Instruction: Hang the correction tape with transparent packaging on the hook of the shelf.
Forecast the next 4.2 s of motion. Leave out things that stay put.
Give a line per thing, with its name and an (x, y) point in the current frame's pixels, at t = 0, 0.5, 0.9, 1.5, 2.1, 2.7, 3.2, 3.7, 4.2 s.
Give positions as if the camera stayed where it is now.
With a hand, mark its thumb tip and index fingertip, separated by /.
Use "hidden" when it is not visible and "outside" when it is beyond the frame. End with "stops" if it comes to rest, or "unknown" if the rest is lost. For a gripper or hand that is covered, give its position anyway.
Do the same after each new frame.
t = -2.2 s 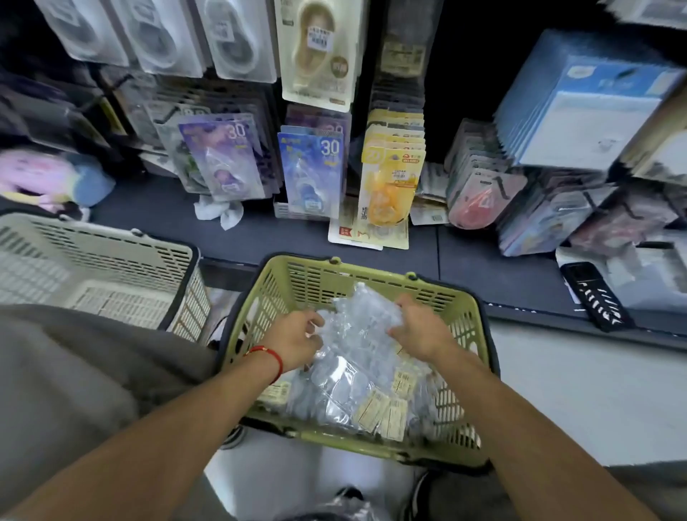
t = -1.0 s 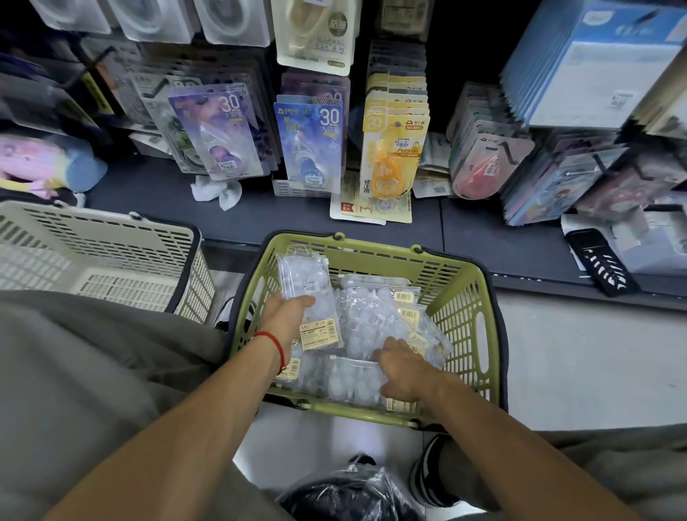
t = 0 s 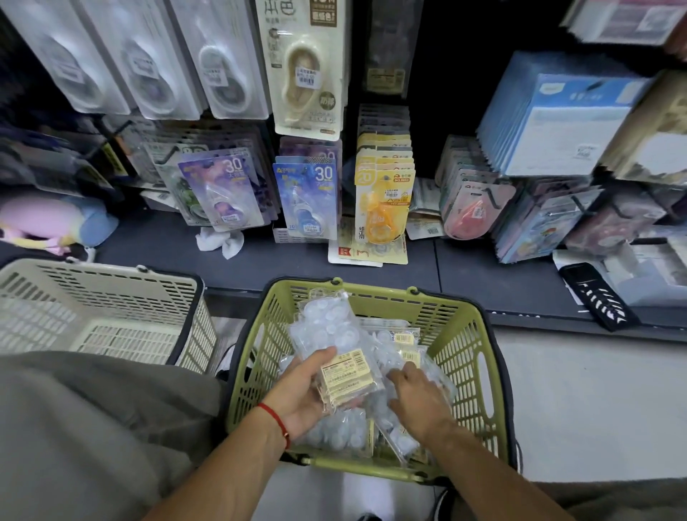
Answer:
bunch of clear correction tape packs: (334, 349) (349, 278) (342, 151) (292, 91) (304, 100) (292, 98) (292, 97) (313, 119) (303, 115)
clear correction tape pack: hidden (418, 273) (400, 158) (407, 76) (393, 16) hidden hidden hidden hidden
clear correction tape pack: hidden hidden hidden hidden hidden (404, 77) (404, 69) outside hidden
left hand: (342, 356)/(340, 361) (375, 307)/(350, 275) (377, 180)/(346, 131) (317, 122)/(284, 71) (332, 137)/(296, 80) (322, 126)/(291, 85) (320, 128)/(290, 84) (342, 146)/(311, 105) (318, 122)/(306, 96)
right hand: (391, 398)/(387, 370) (422, 260)/(410, 257) (404, 139)/(398, 148) (417, 44)/(416, 51) (389, 94)/(389, 90) (414, 75)/(420, 68) (420, 59)/(422, 57) (354, 117)/(355, 127) (410, 80)/(407, 89)

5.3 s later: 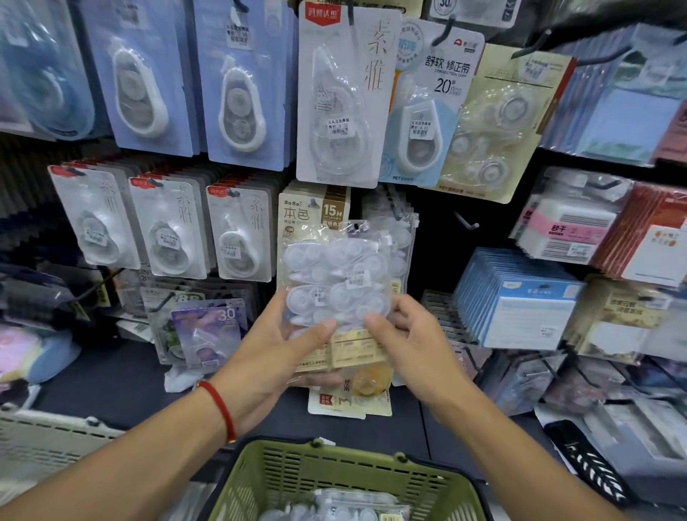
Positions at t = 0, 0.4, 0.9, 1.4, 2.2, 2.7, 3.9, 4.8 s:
bunch of clear correction tape packs: (311, 301) (311, 299) (334, 302) (383, 286) (393, 278) (380, 256) stops
clear correction tape pack: (360, 295) (397, 279) (390, 239) hidden hidden hidden hidden hidden
left hand: (336, 323)/(329, 295) (323, 325)/(324, 293) (332, 332)/(330, 298) (337, 362)/(345, 304) (356, 361)/(358, 296) (311, 322)/(327, 264) outside outside
right hand: (364, 311)/(364, 308) (406, 284)/(400, 292) (384, 309)/(383, 299) (397, 292)/(389, 305) (414, 276)/(400, 294) (365, 305)/(360, 267) outside/(380, 510) outside/(377, 506)

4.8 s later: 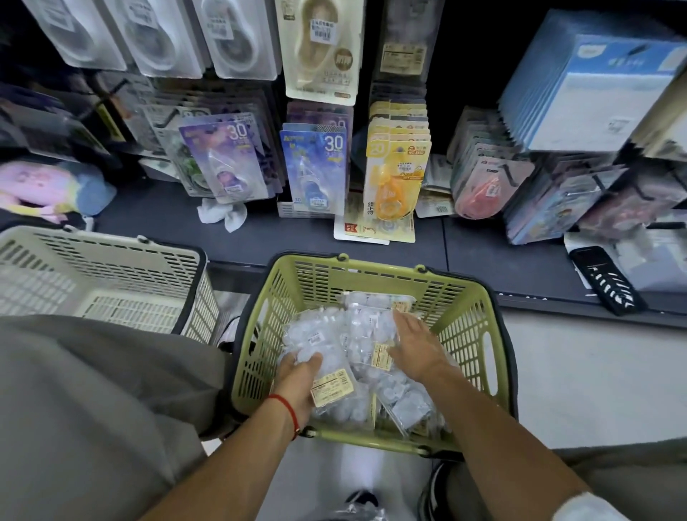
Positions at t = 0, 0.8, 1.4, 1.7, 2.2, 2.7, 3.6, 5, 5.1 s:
bunch of clear correction tape packs: (320, 354) (315, 349) (300, 348) (307, 342) (343, 246) (353, 71) (311, 41) (313, 72) (313, 69)
clear correction tape pack: hidden hidden hidden (370, 306) (369, 261) (428, 53) (425, 35) hidden hidden
left hand: (322, 356)/(309, 349) (293, 336)/(292, 341) (313, 350)/(296, 343) (312, 340)/(298, 333) (357, 249)/(346, 243) (368, 60)/(350, 29) (309, 19)/outside (313, 73)/(293, 5) (313, 74)/(296, 3)
right hand: (389, 346)/(397, 307) (339, 354)/(357, 324) (388, 323)/(378, 306) (389, 300)/(383, 312) (368, 257)/(381, 249) (440, 29)/(444, 51) (445, 42)/(460, 26) (454, 13)/(452, 29) (458, 11)/(453, 26)

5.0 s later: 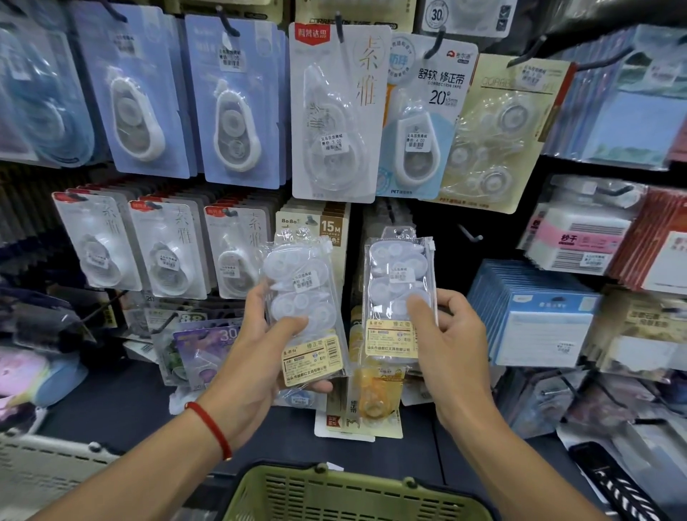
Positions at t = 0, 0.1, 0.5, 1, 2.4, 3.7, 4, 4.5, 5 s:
bunch of clear correction tape packs: (303, 312) (303, 310) (325, 318) (312, 309) (393, 296) (377, 300) stops
clear correction tape pack: (397, 299) (397, 298) (389, 246) hidden hidden hidden hidden hidden hidden
left hand: (303, 318)/(290, 274) (302, 320)/(293, 275) (339, 338)/(307, 286) (322, 335)/(298, 281) (360, 374)/(352, 308) outside/(249, 517) outside outside outside
right hand: (413, 291)/(413, 298) (415, 291)/(414, 297) (365, 323)/(362, 319) (408, 291)/(406, 307) (417, 293)/(404, 317) outside outside outside outside

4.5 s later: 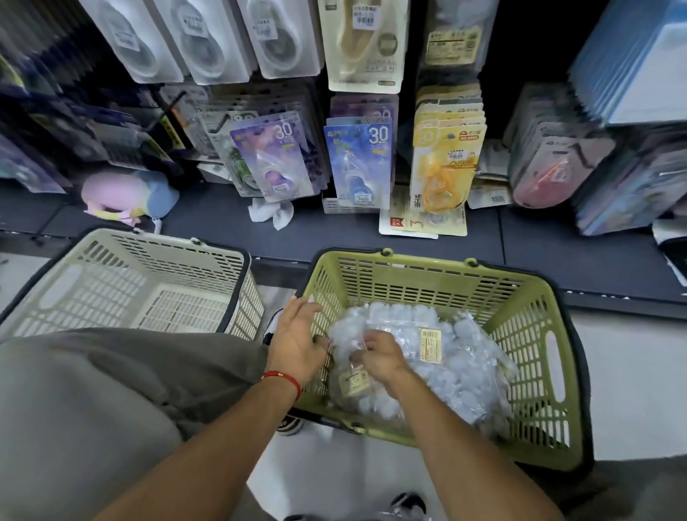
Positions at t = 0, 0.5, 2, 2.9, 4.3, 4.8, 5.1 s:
bunch of clear correction tape packs: (350, 357) (337, 329) (370, 313) (342, 319) (342, 18) (338, 13) (345, 20)
clear correction tape pack: hidden hidden hidden (429, 319) outside outside outside
left hand: (318, 339)/(320, 310) (330, 328)/(331, 334) (385, 317)/(365, 302) (352, 310)/(335, 302) (377, 31)/outside (372, 24)/outside (380, 39)/(327, 8)
right hand: (352, 360)/(353, 343) (391, 350)/(396, 309) (396, 293)/(385, 301) (445, 329)/(439, 329) outside/(524, 49) outside/(510, 58) (485, 64)/(487, 80)

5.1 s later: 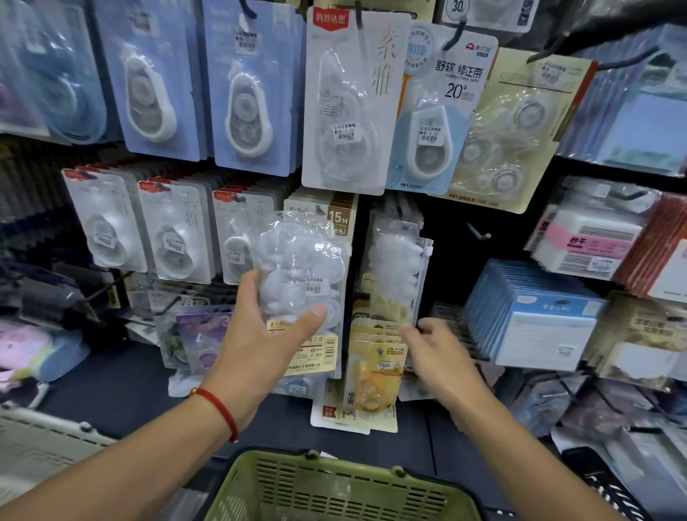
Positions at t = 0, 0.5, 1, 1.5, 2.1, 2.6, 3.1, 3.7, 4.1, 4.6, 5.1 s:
bunch of clear correction tape packs: (301, 292) (316, 299) (310, 297) (308, 298) (312, 299) (316, 305) (313, 303) (314, 300) (366, 308) (398, 289) (389, 259)
clear correction tape pack: hidden (355, 320) (405, 291) (387, 261) (387, 261) hidden hidden hidden hidden hidden hidden
clear correction tape pack: hidden hidden hidden hidden hidden (371, 304) (405, 289) (398, 286) hidden hidden hidden
left hand: (325, 311)/(288, 269) (341, 318)/(307, 279) (322, 312)/(304, 280) (322, 312)/(302, 279) (309, 316)/(304, 285) (337, 332)/(320, 289) (327, 335)/(314, 286) (319, 332)/(315, 281) (345, 347)/(343, 306) (360, 361)/(360, 305) (318, 343)/(336, 290)
right hand: (403, 316)/(405, 321) (357, 324)/(360, 319) (415, 290)/(414, 290) (406, 319)/(424, 289) (383, 288)/(378, 272) (384, 305)/(383, 315) (425, 294)/(416, 301) (415, 302)/(421, 295) (379, 311)/(377, 319) (420, 286)/(408, 298) (384, 334)/(378, 286)

